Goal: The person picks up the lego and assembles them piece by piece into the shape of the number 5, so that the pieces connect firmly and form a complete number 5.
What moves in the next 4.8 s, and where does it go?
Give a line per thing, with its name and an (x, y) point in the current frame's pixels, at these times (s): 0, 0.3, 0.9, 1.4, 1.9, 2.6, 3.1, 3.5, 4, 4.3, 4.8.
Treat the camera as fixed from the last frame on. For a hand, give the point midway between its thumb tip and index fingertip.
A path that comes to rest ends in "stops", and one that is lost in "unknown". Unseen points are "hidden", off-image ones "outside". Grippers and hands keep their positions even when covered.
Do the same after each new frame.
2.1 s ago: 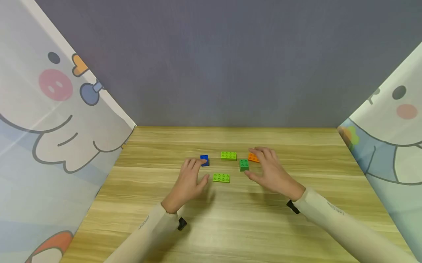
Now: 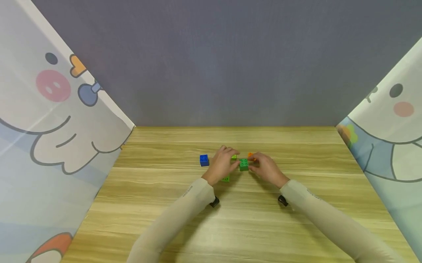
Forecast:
green square brick: (244, 165) (244, 165) (244, 164) (244, 164) (244, 164) (241, 164) (235, 164) (232, 164) (226, 170) (225, 173) (224, 173)
left hand: (241, 159) (243, 161) (245, 165) (244, 166) (243, 166) (241, 166) (233, 165) (231, 166) (225, 173) (224, 176) (223, 177)
right hand: (250, 166) (248, 166) (246, 166) (247, 166) (246, 166) (243, 166) (237, 166) (235, 168) (229, 173) (228, 177) (227, 176)

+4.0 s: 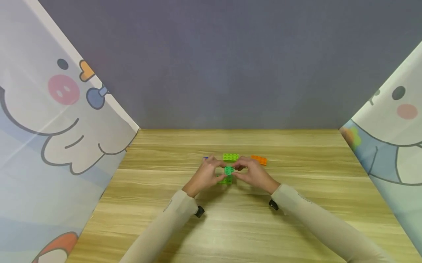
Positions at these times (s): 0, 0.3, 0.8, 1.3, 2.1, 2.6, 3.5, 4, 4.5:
left hand: (227, 174) (226, 178) (225, 178) (226, 178) (225, 179) (226, 179) (230, 177) (223, 165) (219, 159)
right hand: (231, 175) (230, 178) (229, 178) (230, 178) (229, 179) (231, 177) (233, 176) (235, 168) (232, 163)

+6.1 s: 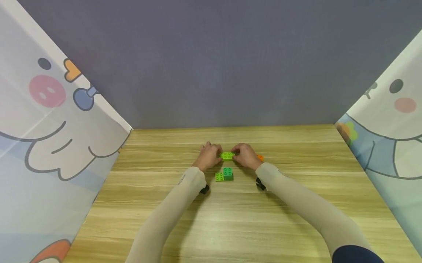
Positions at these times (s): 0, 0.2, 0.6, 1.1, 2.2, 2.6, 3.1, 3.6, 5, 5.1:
lime green long brick: (227, 156) (227, 156) (227, 157) (226, 155) (222, 158) (221, 157) (221, 157) (223, 165) (223, 169) (223, 169)
left hand: (222, 158) (222, 158) (222, 159) (221, 157) (216, 160) (215, 158) (214, 159) (217, 168) (217, 172) (217, 172)
right hand: (232, 156) (232, 156) (232, 158) (231, 156) (228, 159) (228, 158) (227, 159) (229, 167) (229, 172) (229, 172)

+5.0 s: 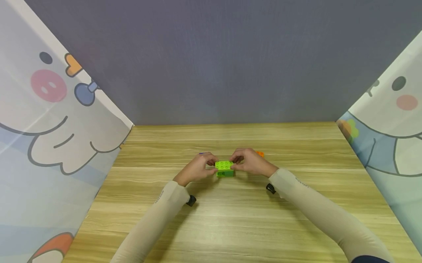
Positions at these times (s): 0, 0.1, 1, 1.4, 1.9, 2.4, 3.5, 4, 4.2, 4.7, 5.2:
blue square brick: (202, 154) (202, 154) (202, 154) (202, 154) (202, 154) (202, 154) (204, 157) (205, 157) (206, 157) (209, 154) (214, 153)
left hand: (218, 169) (218, 169) (218, 169) (218, 169) (217, 168) (204, 156) (200, 157) (202, 159) (202, 159) (205, 156) (210, 156)

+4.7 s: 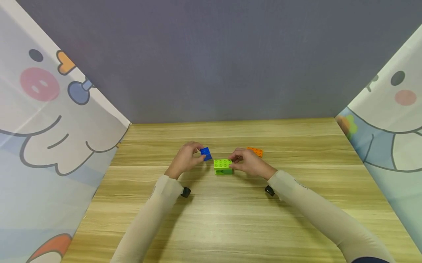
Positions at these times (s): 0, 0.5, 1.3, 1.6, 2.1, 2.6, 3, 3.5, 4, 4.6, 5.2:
blue square brick: (206, 153) (210, 154) (216, 160) stops
left hand: (203, 154) (208, 154) (215, 161) stops
right hand: (229, 167) (229, 167) (229, 166) (229, 167) (229, 167) (229, 166) (228, 166) (229, 167) (229, 167) (232, 164) (250, 160)

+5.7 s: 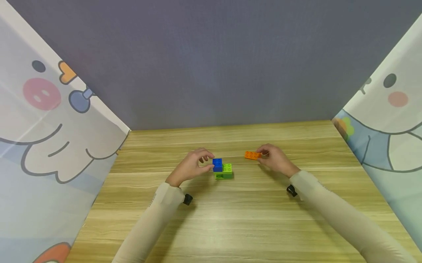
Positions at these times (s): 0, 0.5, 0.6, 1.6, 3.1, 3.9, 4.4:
orange long brick: (253, 155) (253, 156) (253, 156) (251, 156) (245, 149) (241, 148) (238, 148)
right hand: (259, 159) (262, 160) (261, 160) (258, 159) (252, 153) (248, 151) (245, 152)

